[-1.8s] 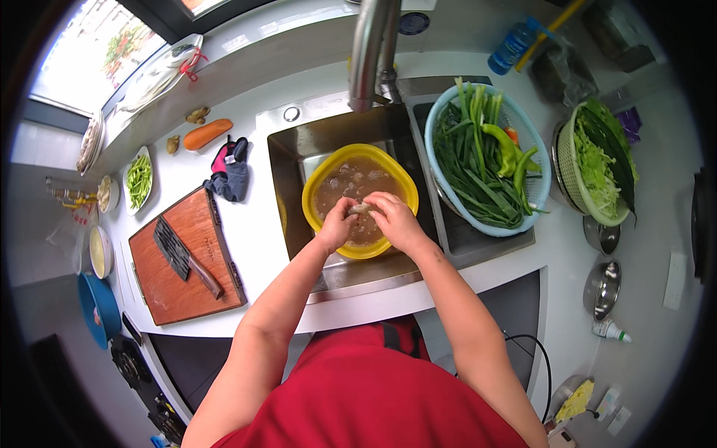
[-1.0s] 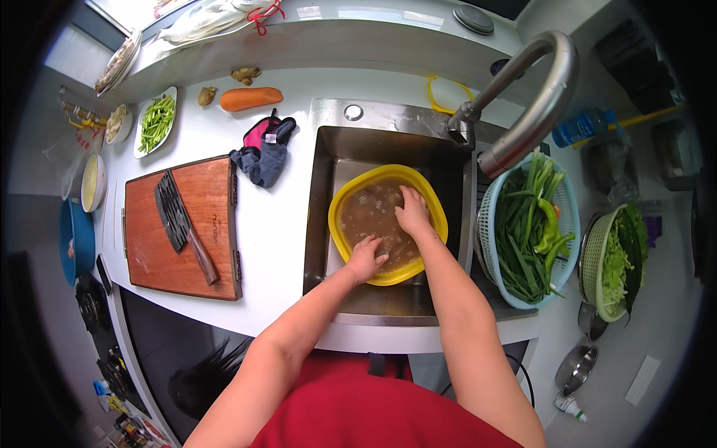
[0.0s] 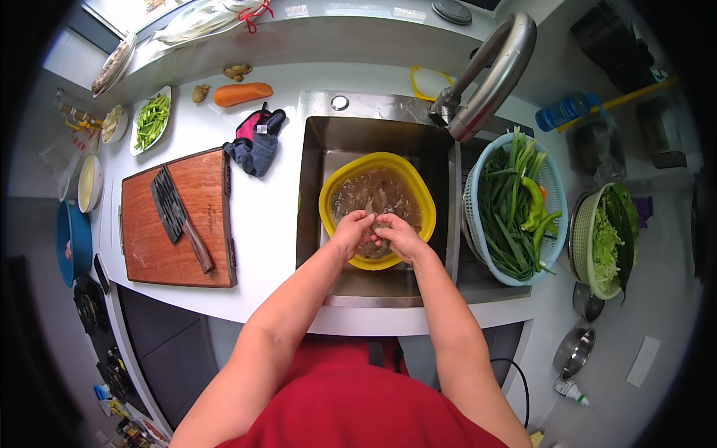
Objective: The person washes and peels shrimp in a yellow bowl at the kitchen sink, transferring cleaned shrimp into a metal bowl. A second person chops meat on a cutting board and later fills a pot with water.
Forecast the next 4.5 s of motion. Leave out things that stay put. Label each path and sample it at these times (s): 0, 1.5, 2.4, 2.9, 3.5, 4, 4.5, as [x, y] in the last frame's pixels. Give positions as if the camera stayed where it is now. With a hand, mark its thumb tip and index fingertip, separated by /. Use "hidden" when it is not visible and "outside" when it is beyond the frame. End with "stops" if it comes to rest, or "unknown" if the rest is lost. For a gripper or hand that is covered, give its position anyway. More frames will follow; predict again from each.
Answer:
raw grey shrimp: hidden hidden [379, 229] [388, 233] [390, 240] [389, 231] [377, 228]
left hand: [372, 215]/[376, 216] [356, 227]/[354, 217] [372, 232]/[373, 222] [389, 240]/[387, 229] [380, 239]/[383, 232] [386, 240]/[388, 230] [382, 232]/[383, 222]
right hand: [377, 231]/[375, 220] [372, 221]/[376, 204] [388, 238]/[388, 226] [395, 239]/[393, 228] [395, 237]/[390, 235] [397, 230]/[392, 227] [406, 223]/[405, 220]

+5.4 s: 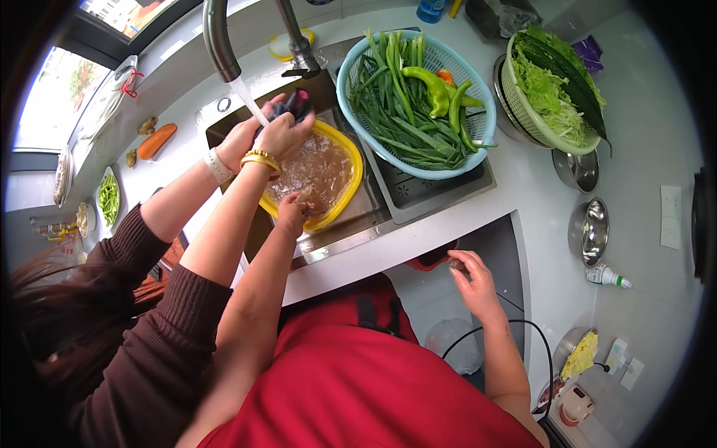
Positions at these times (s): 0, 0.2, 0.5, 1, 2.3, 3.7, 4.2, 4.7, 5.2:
cleaver with wooden handle: [173, 273] [173, 273] [173, 273] [173, 273] [173, 273] [165, 232] [284, 166] [306, 157] [311, 154]
raw grey shrimp: [305, 198] [311, 196] [312, 206] [318, 190] [301, 185] [278, 207] [267, 190] [289, 185] [300, 188]
left hand: [307, 201]/[303, 193] [313, 203]/[307, 192] [313, 197]/[311, 186] [308, 185]/[309, 184] [292, 175]/[299, 175] [282, 208]/[284, 209] [260, 187]/[260, 186] [281, 186]/[282, 182] [293, 187]/[295, 182]
right hand: [453, 270]/[451, 253] [467, 267]/[465, 252] [395, 234]/[388, 221] [323, 190]/[320, 178] [317, 171]/[315, 156] [180, 242]/[176, 231] [298, 206]/[297, 184] [313, 203]/[318, 186] [315, 202]/[322, 184]

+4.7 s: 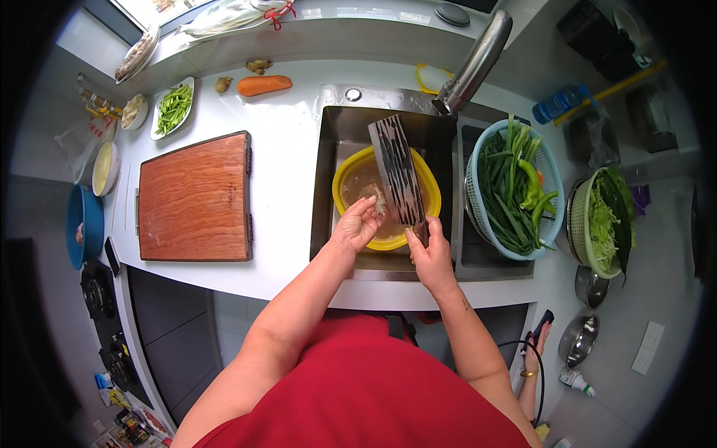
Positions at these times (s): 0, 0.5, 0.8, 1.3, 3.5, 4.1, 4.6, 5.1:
cleaver with wooden handle: [402, 185] [408, 183] [406, 179] [405, 180] [401, 192] [343, 173] [223, 207] [219, 215]
raw grey shrimp: [378, 202] [385, 209] [384, 206] [383, 208] [376, 204] [370, 209] [366, 213] [371, 197]
left hand: [370, 198]/[371, 195] [381, 205]/[383, 202] [378, 204]/[379, 202] [380, 207]/[381, 206] [372, 196]/[382, 195] [379, 213]/[388, 210] [376, 219]/[377, 221] [375, 211]/[370, 197]
right hand: [410, 232]/[419, 219] [410, 231]/[420, 219] [406, 228]/[418, 215] [408, 228]/[418, 216] [411, 236]/[420, 223] [367, 222]/[369, 198] [252, 219]/[235, 210] [411, 190]/[412, 182]

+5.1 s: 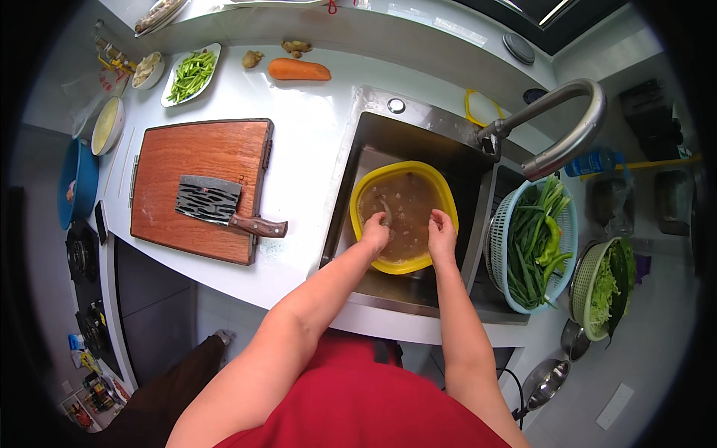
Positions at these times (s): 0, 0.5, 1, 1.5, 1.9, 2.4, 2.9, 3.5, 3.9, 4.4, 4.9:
handful of raw shrimp: hidden hidden [394, 219] [392, 224] [396, 230] [392, 230] [395, 226] [399, 221] [400, 224] [397, 229] [393, 237]
left hand: [388, 228]/[385, 212] [386, 209]/[370, 206] [391, 225]/[377, 208] [390, 233]/[377, 205] [389, 217]/[387, 207] [382, 223]/[378, 210] [381, 223]/[376, 208] [389, 218]/[389, 211] [387, 219]/[387, 214] [391, 230]/[376, 213] [387, 216]/[384, 217]
right hand: [430, 217]/[432, 208] [396, 216]/[412, 196] [407, 232]/[410, 211] [414, 227]/[419, 209] [412, 220]/[414, 209] [409, 226]/[410, 219] [398, 206]/[406, 185] [408, 219]/[400, 209] [416, 235]/[412, 211] [413, 240]/[428, 206] [403, 219]/[398, 223]

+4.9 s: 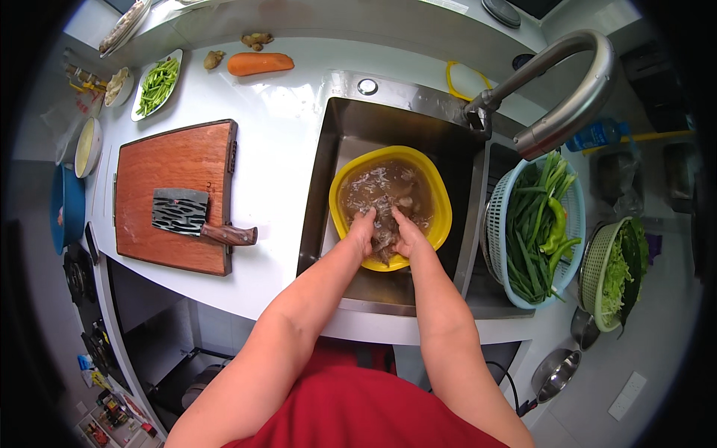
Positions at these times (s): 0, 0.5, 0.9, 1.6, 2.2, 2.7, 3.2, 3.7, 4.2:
handful of raw shrimp: [383, 230] [380, 228] [380, 227] [387, 223] [392, 224] [367, 209] [378, 206] [392, 223] [390, 228]
left hand: [375, 208]/[372, 209] [371, 219]/[371, 206] [373, 216]/[358, 204] [371, 224]/[370, 207] [380, 227]/[386, 210] [368, 214]/[367, 210] [374, 224]/[366, 202] [382, 219]/[379, 202] [374, 222]/[374, 205]
right hand: [392, 209]/[388, 214] [394, 219]/[386, 216] [391, 235]/[388, 214] [395, 228]/[395, 212] [393, 225]/[392, 220] [409, 212]/[414, 195] [393, 213]/[397, 192] [395, 229]/[392, 210] [408, 225]/[406, 212]

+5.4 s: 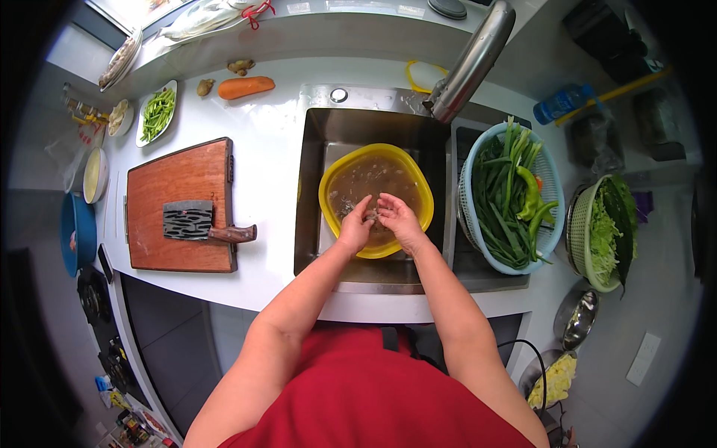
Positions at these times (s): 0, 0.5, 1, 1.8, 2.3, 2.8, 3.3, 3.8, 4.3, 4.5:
handful of raw shrimp: [371, 215] [372, 215] [361, 202] [374, 205] [358, 203] [368, 200] [377, 206] [344, 200] [378, 214] [379, 215]
left hand: [373, 222]/[371, 198] [372, 222]/[370, 200] [362, 204]/[356, 191] [371, 205]/[363, 198] [359, 208]/[348, 195] [357, 201]/[350, 194] [371, 199]/[371, 198] [339, 202]/[337, 200] [364, 215]/[362, 200] [372, 214]/[375, 205]
right hand: [380, 218]/[381, 195] [378, 216]/[376, 211] [407, 193]/[408, 187] [375, 202]/[381, 191] [384, 186]/[383, 164] [382, 196]/[378, 196] [387, 205]/[384, 206] [381, 237]/[384, 209] [382, 225]/[379, 213] [381, 225]/[374, 211]

